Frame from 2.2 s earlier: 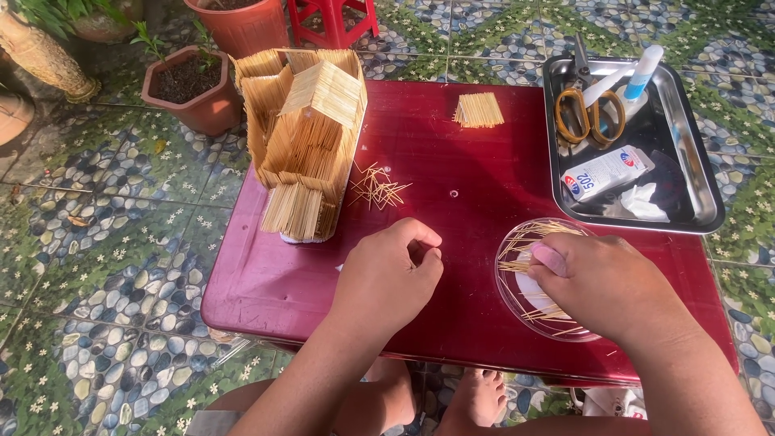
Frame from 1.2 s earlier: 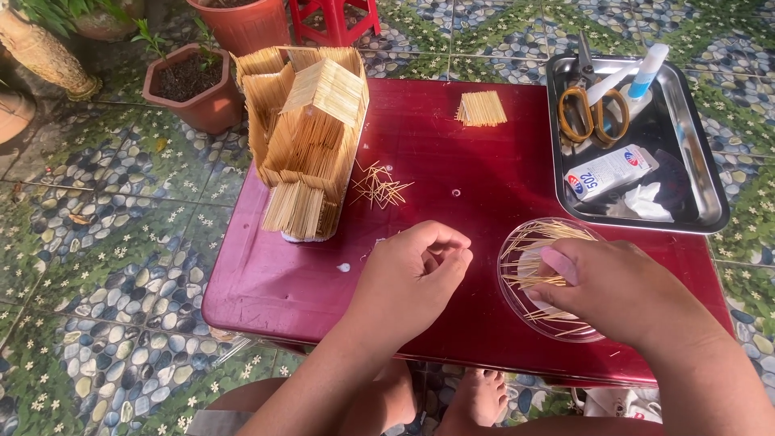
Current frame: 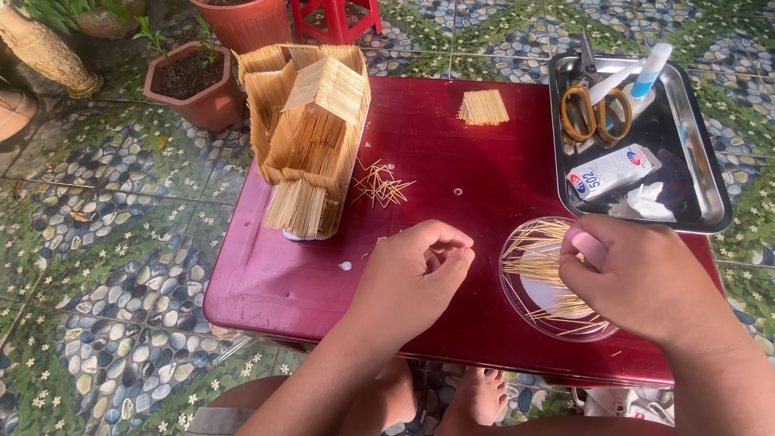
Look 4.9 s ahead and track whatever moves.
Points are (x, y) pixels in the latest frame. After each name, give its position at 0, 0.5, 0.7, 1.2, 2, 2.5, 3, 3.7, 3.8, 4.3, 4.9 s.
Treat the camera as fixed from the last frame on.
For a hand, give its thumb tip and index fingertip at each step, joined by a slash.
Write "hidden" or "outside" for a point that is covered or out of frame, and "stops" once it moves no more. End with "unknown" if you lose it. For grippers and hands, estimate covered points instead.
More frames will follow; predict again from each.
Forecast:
pink nail clipper: (589, 246) (555, 255) (542, 261) (512, 242) (501, 254) (503, 247) (515, 240) (503, 251) (499, 254) (502, 252) (512, 243)
single toothpick: hidden (504, 262) (497, 264) (482, 247) (483, 244) (475, 251) (480, 250) (459, 242) (460, 241) (482, 243) (483, 253)
left hand: (464, 252)/(473, 253) (483, 268)/(482, 274) (483, 270)/(487, 265) (474, 264)/(483, 264) (476, 262)/(483, 270) (473, 258)/(480, 268) (474, 259)/(480, 271) (475, 254)/(471, 272) (472, 257)/(464, 270) (479, 265)/(478, 272) (483, 266)/(484, 273)
right hand: (576, 253)/(597, 274) (532, 264)/(530, 276) (518, 265)/(511, 271) (506, 247)/(508, 274) (491, 262)/(496, 284) (493, 255)/(492, 268) (506, 248)/(501, 260) (499, 264)/(488, 267) (495, 264)/(482, 270) (491, 261)/(487, 275) (498, 252)/(508, 277)

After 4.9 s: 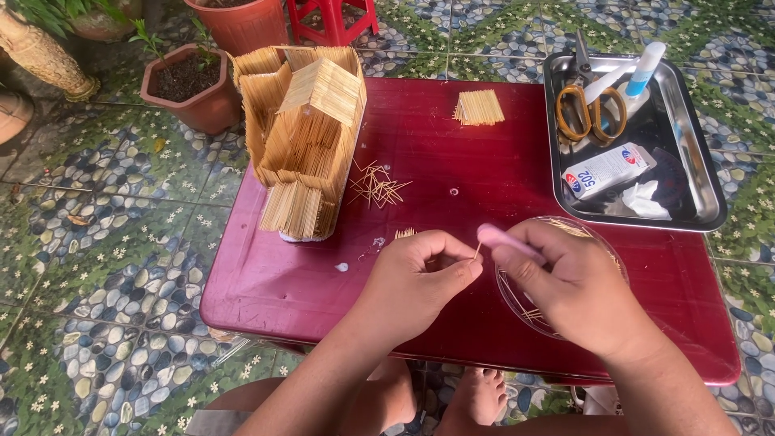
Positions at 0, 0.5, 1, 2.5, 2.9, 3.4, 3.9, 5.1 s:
pink nail clipper: (506, 242) (499, 251) (515, 241) (522, 251) (523, 261) (518, 267) stops
right hand: (493, 251)/(503, 275) (490, 258)/(495, 267) (504, 254)/(507, 255) (516, 264)/(510, 239) (481, 289)/(490, 216) (473, 304)/(477, 223) (476, 298)/(480, 226) (473, 298)/(482, 227)

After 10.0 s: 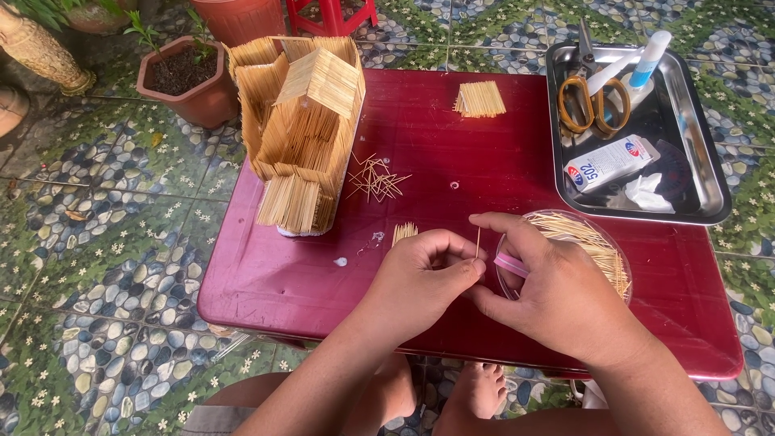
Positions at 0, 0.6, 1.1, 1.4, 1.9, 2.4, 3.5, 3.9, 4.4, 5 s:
pink nail clipper: (511, 264) (508, 267) (506, 268) (506, 268) (517, 263) (539, 247) (554, 234) stops
single toothpick: (477, 245) (476, 246) (474, 246) (474, 246) (472, 240) (487, 245) (483, 240) (471, 238) (468, 235) (420, 222)
left hand: (479, 265)/(486, 265) (477, 266)/(486, 266) (477, 266)/(484, 267) (477, 266)/(485, 267) (476, 258)/(484, 258) (482, 264)/(485, 276) (477, 264)/(491, 261) (467, 254)/(483, 248) (472, 257)/(475, 244) (415, 246)/(426, 244)
right hand: (479, 294)/(473, 220) (478, 294)/(472, 221) (478, 294)/(472, 221) (479, 294)/(472, 220) (472, 290)/(483, 210) (491, 251)/(491, 244) (520, 229)/(511, 226) (518, 228)/(510, 225) stops

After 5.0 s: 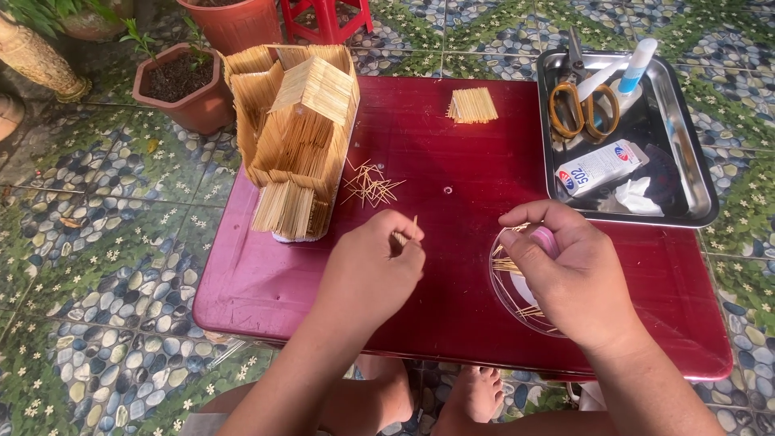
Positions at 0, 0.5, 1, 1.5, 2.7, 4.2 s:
pink nail clipper: (544, 240) (544, 241) (545, 241) (544, 241) (540, 243) (459, 289)
small bunch of toothpicks: (400, 243) (400, 243) (400, 243) (409, 251) (411, 251) (430, 247)
left hand: (410, 251)/(421, 249) (401, 263)/(390, 258) (393, 255)/(383, 246) (411, 247)/(379, 228) (405, 243)/(379, 225) (414, 268)/(426, 227)
right hand: (507, 235)/(501, 230) (507, 236)/(501, 230) (507, 235)/(501, 232) (507, 236)/(500, 231) (505, 240)/(497, 237) (463, 289)/(439, 262)

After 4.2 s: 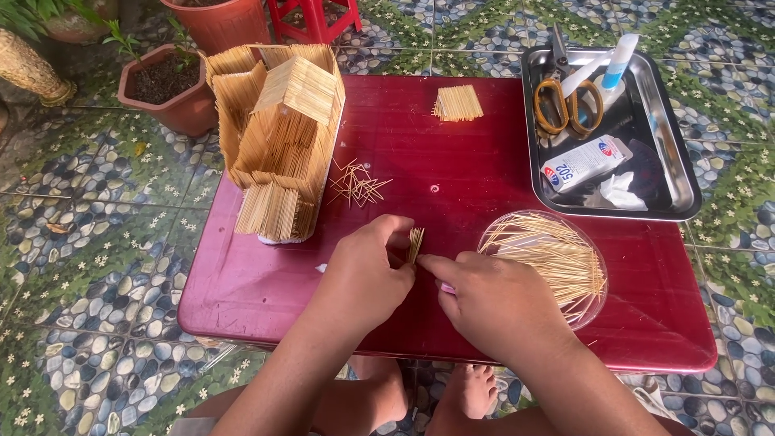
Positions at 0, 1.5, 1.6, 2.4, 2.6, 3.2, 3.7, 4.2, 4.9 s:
pink nail clipper: (447, 287) (448, 286) (449, 287) (646, 247) (620, 238) (598, 226) (610, 242) (623, 249) (624, 249)
left hand: (400, 267)/(412, 225) (411, 265)/(414, 232) (409, 265)/(416, 238) (213, 207)/(197, 199) (220, 209)/(205, 202) (227, 224)/(208, 206) (219, 232)/(202, 210) (215, 235)/(195, 210) (213, 237)/(195, 213)
right hand: (450, 287)/(427, 260) (453, 287)/(422, 243) (452, 286)/(424, 240) (631, 245)/(632, 233) (598, 239)/(603, 233) (584, 224)/(595, 230) (601, 237)/(615, 259) (611, 245)/(621, 265) (611, 247)/(620, 265)

